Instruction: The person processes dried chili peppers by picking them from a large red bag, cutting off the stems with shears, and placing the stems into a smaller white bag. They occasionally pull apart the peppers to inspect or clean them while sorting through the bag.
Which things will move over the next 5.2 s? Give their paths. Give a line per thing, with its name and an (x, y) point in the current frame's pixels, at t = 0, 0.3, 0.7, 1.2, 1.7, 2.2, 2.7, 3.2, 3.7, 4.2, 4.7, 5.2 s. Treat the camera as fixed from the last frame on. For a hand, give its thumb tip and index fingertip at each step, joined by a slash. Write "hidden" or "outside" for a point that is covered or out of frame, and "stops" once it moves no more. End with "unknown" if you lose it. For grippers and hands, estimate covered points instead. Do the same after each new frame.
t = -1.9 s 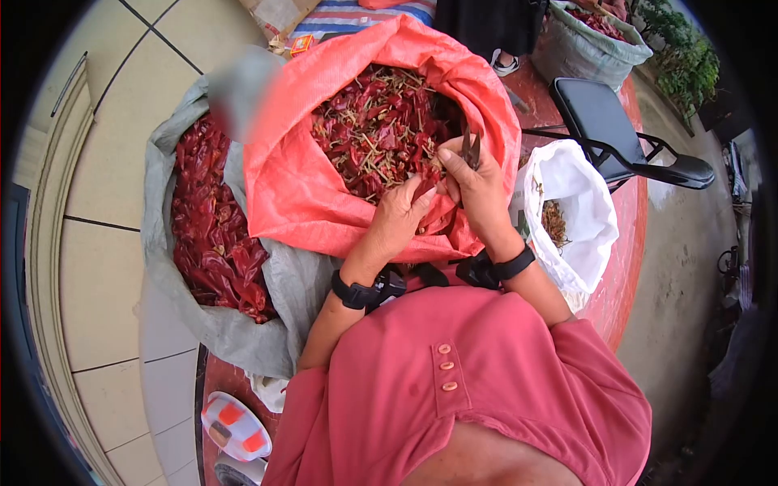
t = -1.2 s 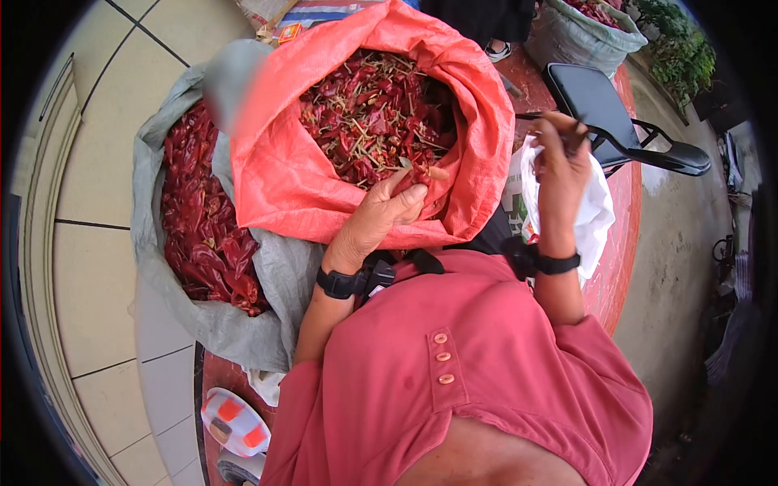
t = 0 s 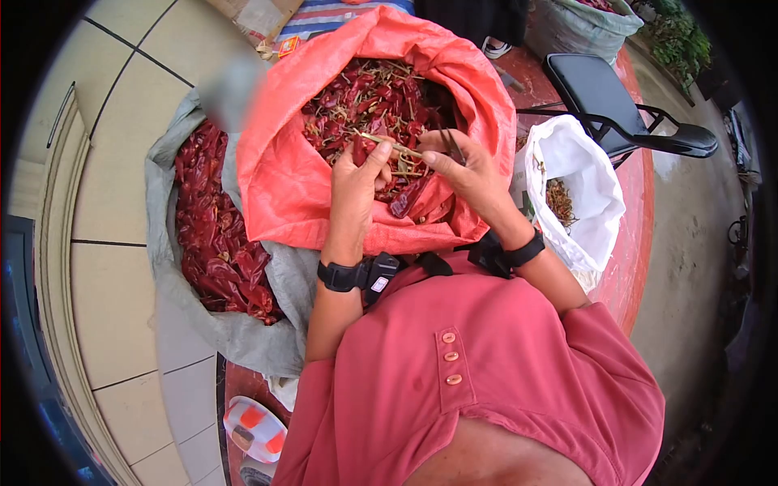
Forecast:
small metal shears with blue handle: (453, 148) (476, 152) (597, 177) (440, 182) (457, 171) (458, 169) (386, 178) (430, 151) (435, 148) (423, 164) (415, 162) (399, 189)
dried red chili pepper: (363, 149) (367, 156) (373, 174) (381, 194) (388, 202) (191, 255) hidden hidden hidden hidden hidden hidden
long pale chili stem: (399, 147) (436, 125) hidden hidden hidden hidden hidden hidden hidden hidden hidden hidden
dried red chili pepper: hidden hidden hidden (401, 177) (406, 173) (188, 234) hidden hidden hidden hidden hidden hidden
dried red chili pepper with long stem: hidden hidden hidden hidden hidden hidden hidden (399, 158) (400, 155) (381, 176) (382, 185) (376, 197)
left hand: (386, 145)/(389, 144) (393, 157)/(389, 150) (419, 191)/(408, 168) (381, 159)/(388, 156) (382, 164)/(389, 159) (201, 223)/(175, 217) (278, 203)/(271, 190) (390, 186)/(371, 158) (367, 173)/(334, 155) (389, 180)/(383, 162) (400, 191)/(382, 167) (390, 195)/(388, 188)
right hand: (426, 159)/(424, 148) (455, 154)/(454, 140) (582, 170)/(593, 161) (414, 193)/(412, 167) (423, 176)/(424, 162) (426, 165)/(426, 152) (387, 186)/(384, 170) (409, 152)/(402, 158) (411, 151)/(408, 149) (393, 176)/(390, 164) (387, 176)/(391, 173) (383, 194)/(382, 185)

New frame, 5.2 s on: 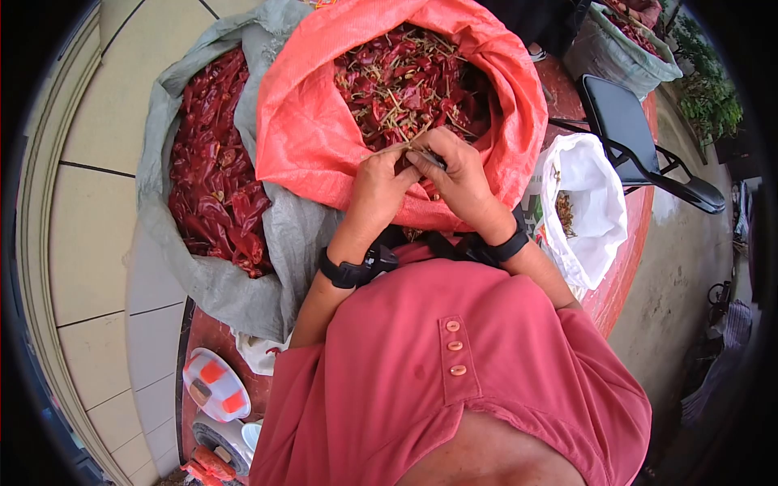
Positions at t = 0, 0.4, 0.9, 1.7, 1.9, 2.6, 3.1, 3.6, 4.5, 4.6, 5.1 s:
small metal shears with blue handle: (433, 159) (436, 163) (446, 145) (453, 141) (446, 159) (438, 149) (449, 154) (627, 169) (516, 175) (512, 174) (461, 135)
dried red chili pepper with long stem: (405, 162) (410, 164) (418, 163) (406, 155) (402, 149) (409, 152) (422, 170) hidden hidden hidden hidden
left hand: (419, 164)/(418, 156) (424, 169)/(430, 176) (428, 175)/(412, 185) (409, 159)/(403, 166) (407, 155)/(401, 164) (412, 161)/(415, 183) (421, 171)/(427, 188) (217, 193)/(205, 181) (378, 138)/(382, 122) (376, 128)/(376, 116) (386, 123)/(392, 116)
right hand: (414, 160)/(416, 150) (416, 160)/(416, 151) (427, 140)/(428, 149) (421, 147)/(428, 147) (413, 149)/(423, 149) (424, 139)/(423, 150) (451, 119)/(449, 122) (610, 157)/(609, 151) (504, 174)/(504, 165) (501, 173)/(500, 164) (434, 141)/(433, 134)

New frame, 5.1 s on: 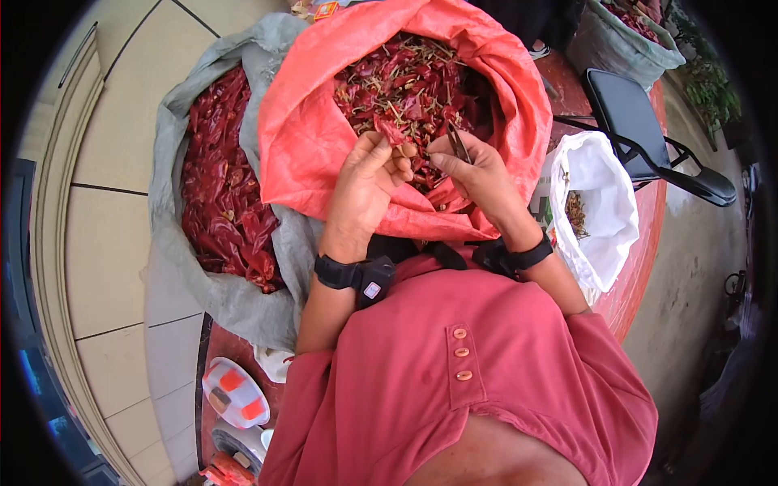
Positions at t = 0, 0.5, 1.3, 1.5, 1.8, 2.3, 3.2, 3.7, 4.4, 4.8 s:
small metal shears with blue handle: (459, 147) (458, 148) (462, 156) (431, 181) (467, 148) (458, 150) (531, 163) (508, 182) (460, 150) (455, 132)
small dried red chili pepper: (390, 132) (406, 138) (418, 154) (416, 150) (424, 157) (424, 162) hidden hidden hidden hidden
dried red chili pepper: hidden hidden hidden hidden hidden hidden hidden hidden (392, 130) (414, 148)
left hand: (382, 141)/(389, 133) (399, 148)/(403, 139) (410, 155)/(411, 147) (413, 152)/(417, 141) (422, 157)/(425, 159) (410, 159)/(419, 159) (372, 191)/(374, 163) (400, 169)/(395, 167) (375, 121)/(377, 121) (406, 142)/(403, 142)
right hand: (433, 155)/(431, 147) (424, 156)/(430, 152) (427, 161)/(435, 156) (430, 166)/(427, 162) (437, 151)/(441, 154) (447, 146)/(443, 148) (520, 161)/(516, 153) (494, 182)/(493, 174) (439, 161)/(439, 154) (427, 136)/(422, 129)

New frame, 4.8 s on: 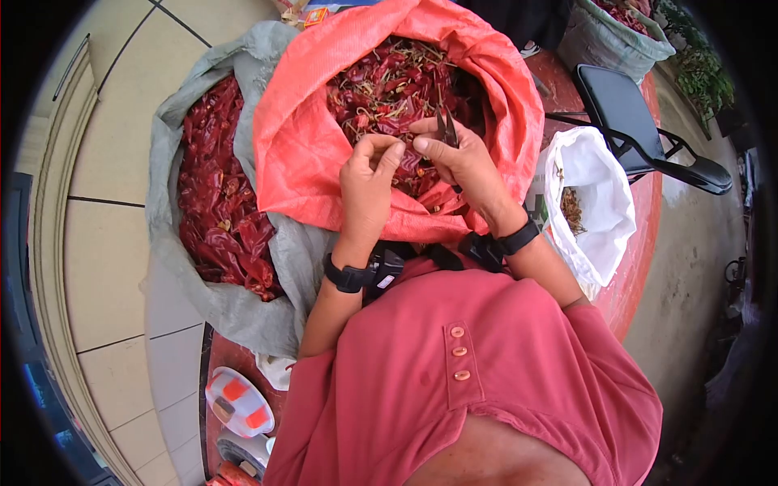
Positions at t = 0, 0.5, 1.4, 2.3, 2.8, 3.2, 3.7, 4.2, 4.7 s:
small metal shears with blue handle: (447, 134) (471, 137) (449, 152) (424, 172) (421, 177) (419, 181) (469, 149) (420, 183) (420, 190)
dried red chili pepper: (407, 151) (417, 160) (401, 151) (398, 165) (395, 167) (397, 175) (397, 184) stops
left hand: (398, 145)/(395, 145) (399, 162)/(398, 150) (421, 154)/(394, 122) (385, 167)/(394, 164) (384, 172)/(389, 168) (388, 175)/(392, 179) (391, 186)/(398, 191) (394, 184)/(402, 187) (398, 189)/(406, 190)
right hand: (419, 138)/(415, 132) (442, 139)/(435, 134) (421, 164)/(417, 158) (411, 185)/(426, 175) (410, 185)/(424, 178) (411, 190)/(426, 184) (455, 126)/(455, 148) (408, 194)/(419, 187) (405, 205)/(418, 194)

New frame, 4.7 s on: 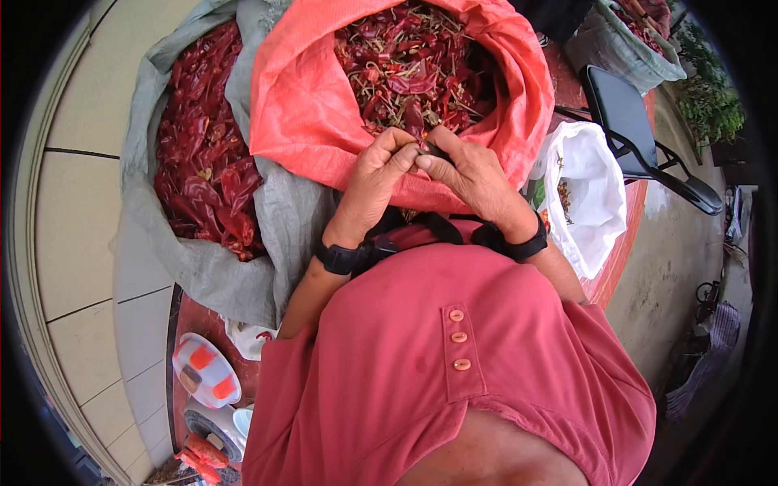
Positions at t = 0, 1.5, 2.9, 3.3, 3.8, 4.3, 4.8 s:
small metal shears with blue handle: (435, 149) (434, 130) (456, 78) (451, 101) (451, 96) (438, 130) (463, 100)
dried red chili pepper: hidden hidden (420, 84) (414, 80) (410, 91) (409, 119) (424, 111)
left hand: (412, 146)/(419, 148) (420, 146)/(424, 141) (406, 138)/(408, 129) (431, 82)/(422, 66) (410, 104)/(410, 82) (418, 125)/(417, 118) (428, 118)/(419, 109)
right hand: (420, 163)/(431, 155) (424, 143)/(434, 142) (433, 78)/(442, 83) (431, 92)/(429, 94) (416, 104)/(424, 88) (420, 116)/(422, 107) (441, 95)/(440, 97)

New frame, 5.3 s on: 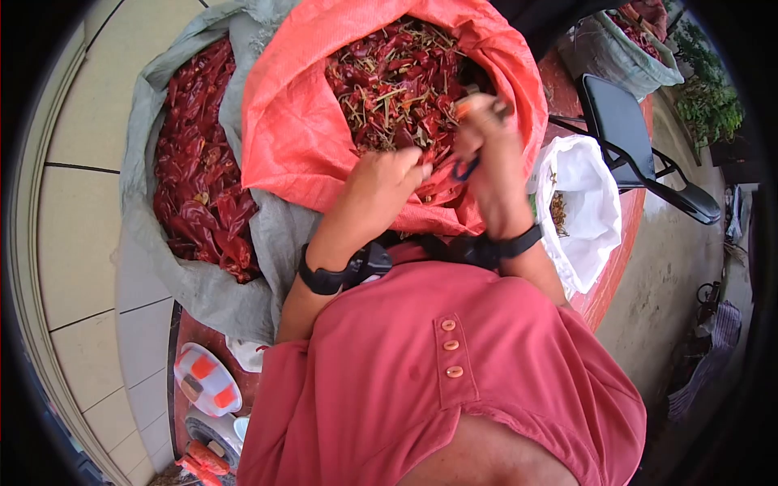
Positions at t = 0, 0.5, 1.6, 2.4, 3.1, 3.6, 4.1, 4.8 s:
small metal shears with blue handle: (489, 124) (611, 187) (462, 139) (441, 124) (455, 125) (444, 135) (540, 137) (412, 155)
dried red chili pepper: (423, 158) (181, 208) hidden hidden hidden hidden hidden hidden
dried red chili pepper: hidden hidden (399, 120) (396, 133) (405, 132) (412, 144) (388, 160) hidden
left hand: (426, 161)/(412, 165) (192, 202)/(177, 183) (384, 128)/(377, 126) (412, 145)/(388, 115) (415, 136)/(404, 121) (417, 152)/(406, 156) (386, 165)/(396, 150) (332, 171)/(333, 156)
right hand: (473, 103)/(468, 109) (604, 179)/(605, 173) (435, 146)/(428, 138) (411, 124)/(411, 123) (423, 124)/(423, 124) (423, 129)/(423, 136) (520, 123)/(516, 126) (419, 161)/(408, 142)

